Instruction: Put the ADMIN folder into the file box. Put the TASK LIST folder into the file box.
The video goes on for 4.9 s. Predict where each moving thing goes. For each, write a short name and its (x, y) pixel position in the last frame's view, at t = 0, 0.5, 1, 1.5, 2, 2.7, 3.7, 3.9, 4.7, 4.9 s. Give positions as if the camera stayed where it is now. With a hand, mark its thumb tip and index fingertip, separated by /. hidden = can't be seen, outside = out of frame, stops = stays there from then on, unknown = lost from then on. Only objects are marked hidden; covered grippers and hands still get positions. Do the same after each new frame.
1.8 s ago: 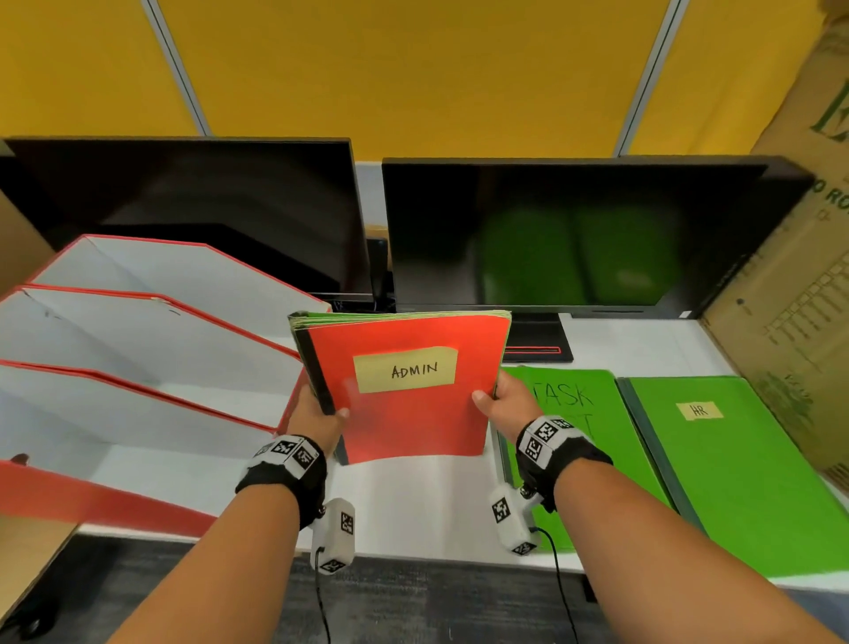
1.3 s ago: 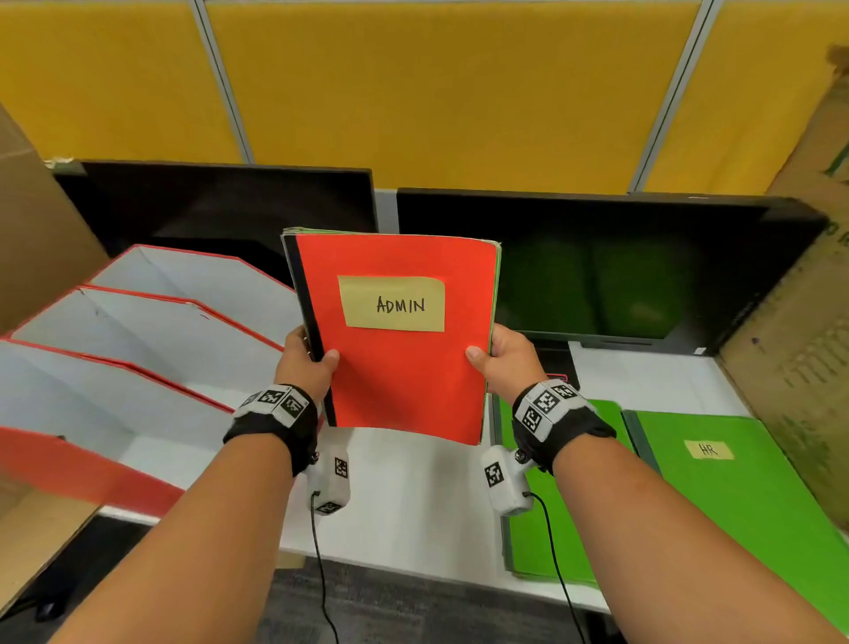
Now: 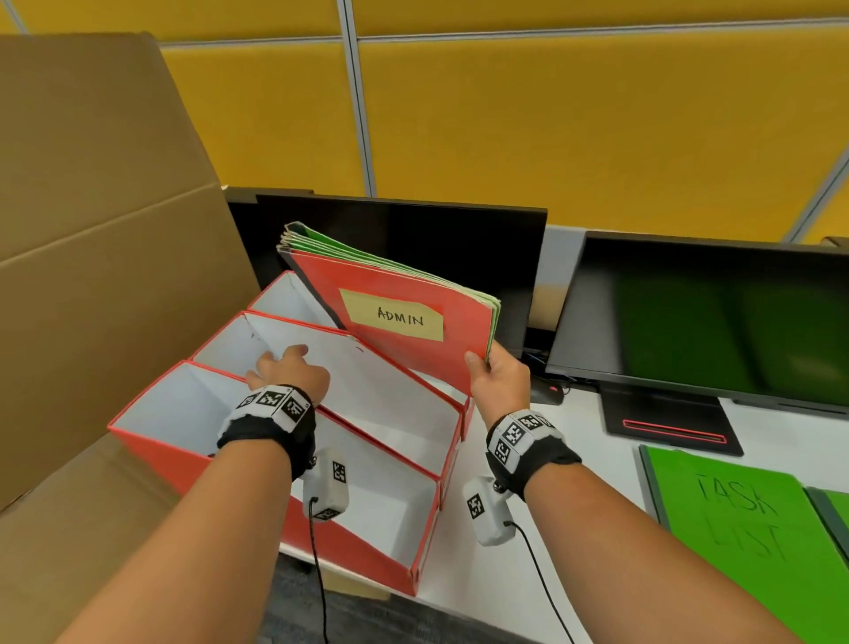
folder stack with red ADMIN cover: (395, 319) (369, 331) (374, 321) (363, 336) (329, 324) (323, 320) (311, 324) stops
left hand: (308, 378)/(301, 348) (264, 374)/(265, 349) (264, 375)/(268, 346) (262, 380)/(269, 345) (263, 382)/(269, 344) (262, 385)/(267, 346) (368, 412)/(371, 367) (425, 417)/(423, 373) (647, 492)/(631, 454) (671, 519)/(648, 483)
right hand: (470, 352)/(463, 338) (420, 358)/(416, 355) (419, 350)/(414, 349) (404, 362)/(408, 346) (387, 348)/(386, 349) (391, 361)/(389, 344) (501, 409)/(495, 383) (543, 419)/(540, 394) (777, 520)/(765, 488) (805, 561)/(798, 534)

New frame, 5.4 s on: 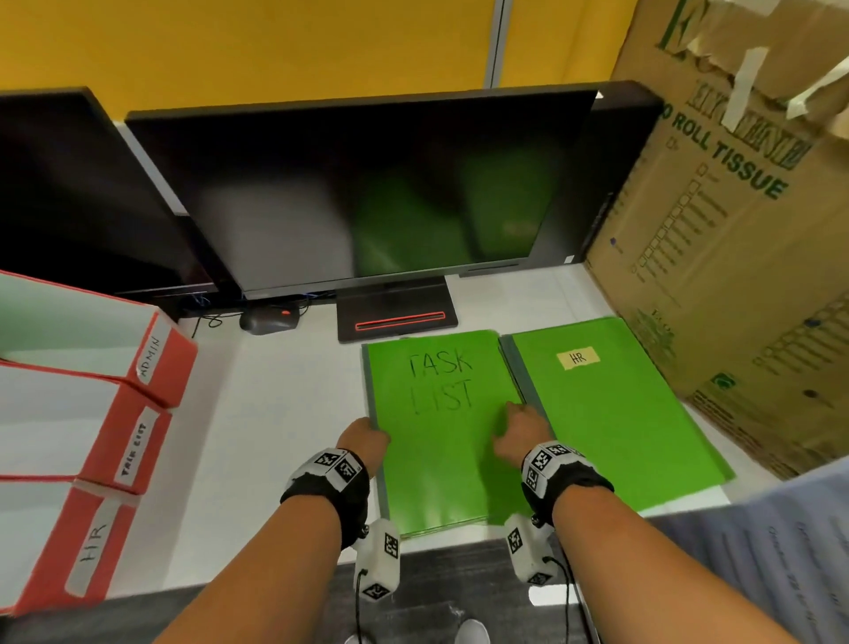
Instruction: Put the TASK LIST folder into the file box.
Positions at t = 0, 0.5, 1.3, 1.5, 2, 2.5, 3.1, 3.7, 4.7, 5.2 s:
green TASK LIST folder stack: (443, 429) (441, 429) (359, 359) (356, 357) (374, 382) (365, 387) (337, 373) (343, 336) (386, 430) (388, 410)
left hand: (384, 445)/(384, 444) (389, 438)/(381, 422) (281, 400)/(267, 351) (279, 393)/(263, 352) (306, 393)/(290, 385) (214, 406)/(215, 408) (160, 406)/(166, 401) (243, 372)/(247, 348) (264, 428)/(242, 382) (293, 404)/(303, 414)
right hand: (498, 439)/(510, 418) (492, 448)/(501, 402) (434, 363)/(439, 329) (434, 366)/(431, 341) (441, 387)/(445, 365) (491, 376)/(484, 355) (496, 361)/(496, 325) (420, 344)/(423, 317) (477, 421)/(473, 399) (461, 403)/(462, 380)

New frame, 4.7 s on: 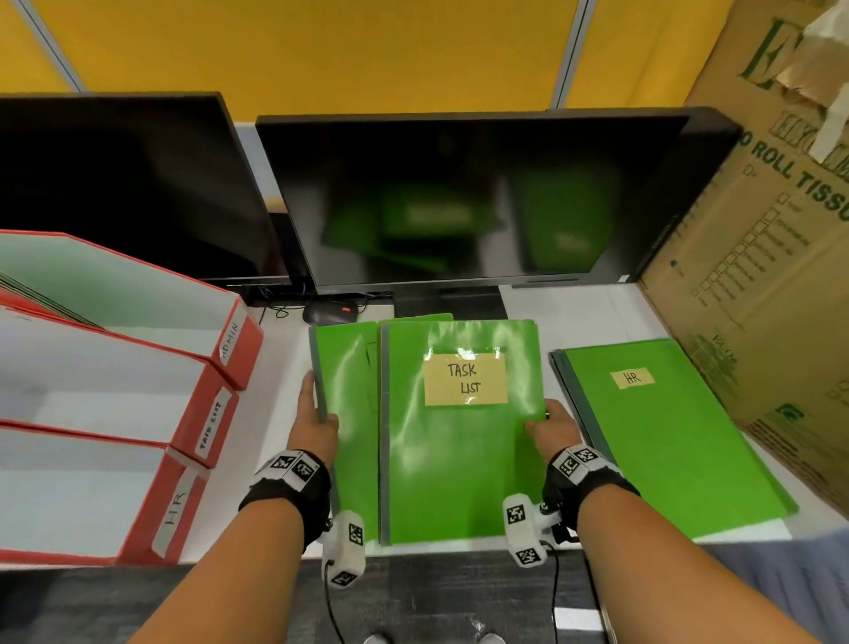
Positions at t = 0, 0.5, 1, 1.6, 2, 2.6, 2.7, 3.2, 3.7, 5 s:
green TASK LIST folder stack: (440, 430) (441, 410) (446, 414) (453, 408) (451, 407) (440, 385) (442, 365) (419, 374) (414, 369) outside
left hand: (332, 416)/(315, 370) (360, 395)/(362, 407) (322, 390)/(320, 391) (340, 404)/(333, 353) (338, 388)/(342, 402) (375, 369)/(348, 326) (369, 355)/(344, 305) (352, 380)/(337, 344) (344, 384)/(327, 364) outside
right hand: (535, 429)/(530, 407) (520, 410)/(520, 387) (555, 413)/(548, 395) (544, 406)/(541, 384) (544, 404)/(538, 389) (509, 385)/(530, 346) (515, 363)/(550, 318) (490, 363)/(490, 329) (490, 377)/(479, 359) (93, 365)/(91, 348)

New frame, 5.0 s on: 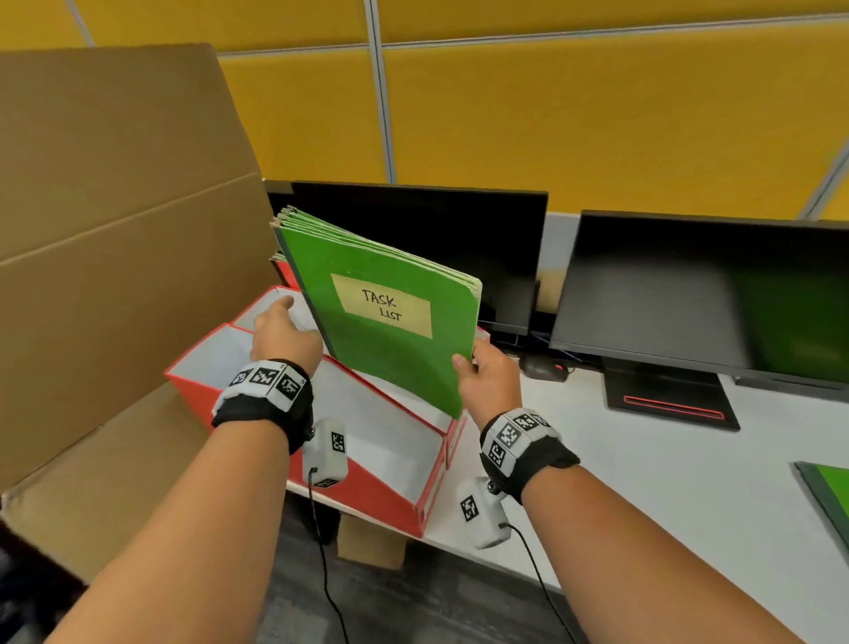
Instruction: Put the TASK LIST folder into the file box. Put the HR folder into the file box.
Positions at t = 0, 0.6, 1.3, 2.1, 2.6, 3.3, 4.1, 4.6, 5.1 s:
green TASK LIST folder stack: (382, 313) (346, 354) (330, 343) (318, 336) (322, 356) stops
green HR folder stack: (829, 494) (829, 494) (829, 494) (829, 494) (829, 494) (829, 494) (829, 494) (829, 494) outside
left hand: (307, 332)/(288, 297) (251, 386)/(227, 352) (263, 384)/(228, 363) (269, 389)/(222, 371) (299, 393)/(267, 353) (437, 432)/(402, 395) (694, 476)/(664, 436) (809, 542)/(775, 511) outside/(829, 563)
right hand: (457, 357)/(452, 346) (405, 402)/(407, 393) (385, 381)/(381, 372) (377, 384)/(374, 361) (416, 390)/(409, 362) (551, 435)/(543, 409) (834, 520)/(826, 490) outside outside

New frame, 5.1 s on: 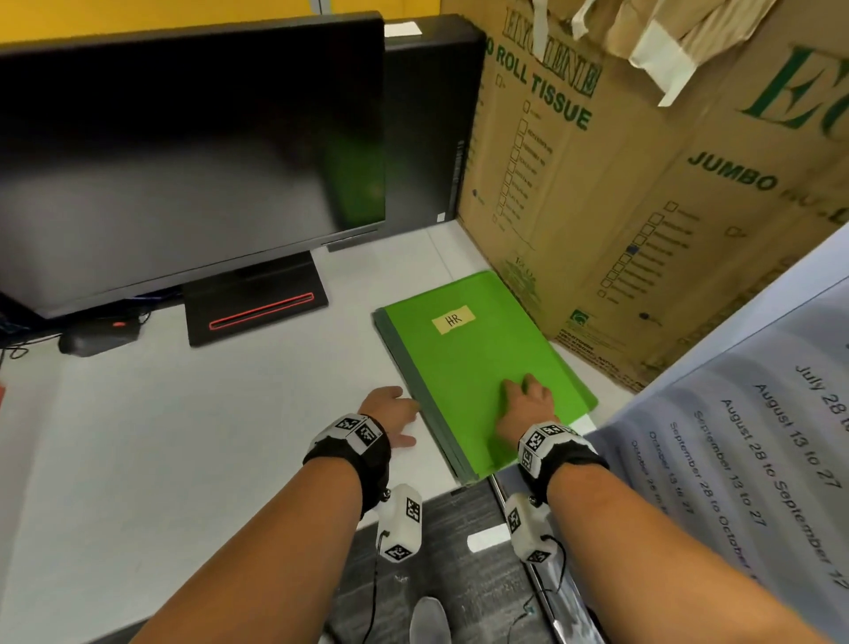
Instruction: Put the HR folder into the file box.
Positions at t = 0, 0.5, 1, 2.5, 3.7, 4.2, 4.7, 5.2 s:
green HR folder stack: (480, 369) (471, 373) (345, 397) (252, 405) (246, 410) (259, 406) (258, 396) (257, 396)
left hand: (417, 407)/(400, 394) (442, 413)/(430, 402) (271, 441)/(253, 426) (80, 444)/(88, 452) (93, 428)/(121, 442) (70, 430)/(95, 452) (8, 467)/(31, 476) (100, 441)/(84, 448)
right hand: (509, 425)/(505, 382) (502, 426)/(502, 384) (411, 405)/(431, 357) (334, 398)/(338, 384) (312, 376)/(316, 368) (334, 367)/(337, 370) (364, 352)/(368, 346) (331, 358)/(335, 356)

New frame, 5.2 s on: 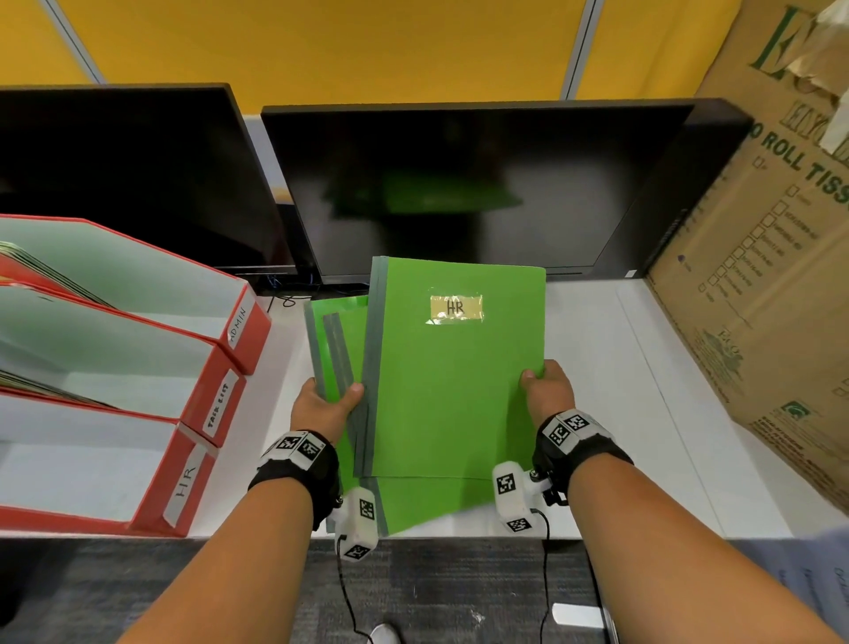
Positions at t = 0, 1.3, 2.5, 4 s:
green HR folder stack: (444, 388) (431, 378) (216, 336) outside
left hand: (359, 385)/(342, 386) (366, 399)/(342, 357) (114, 362)/(60, 331) outside
right hand: (533, 375)/(532, 374) (498, 378)/(506, 338) (329, 332)/(303, 313) (7, 493)/(27, 480)

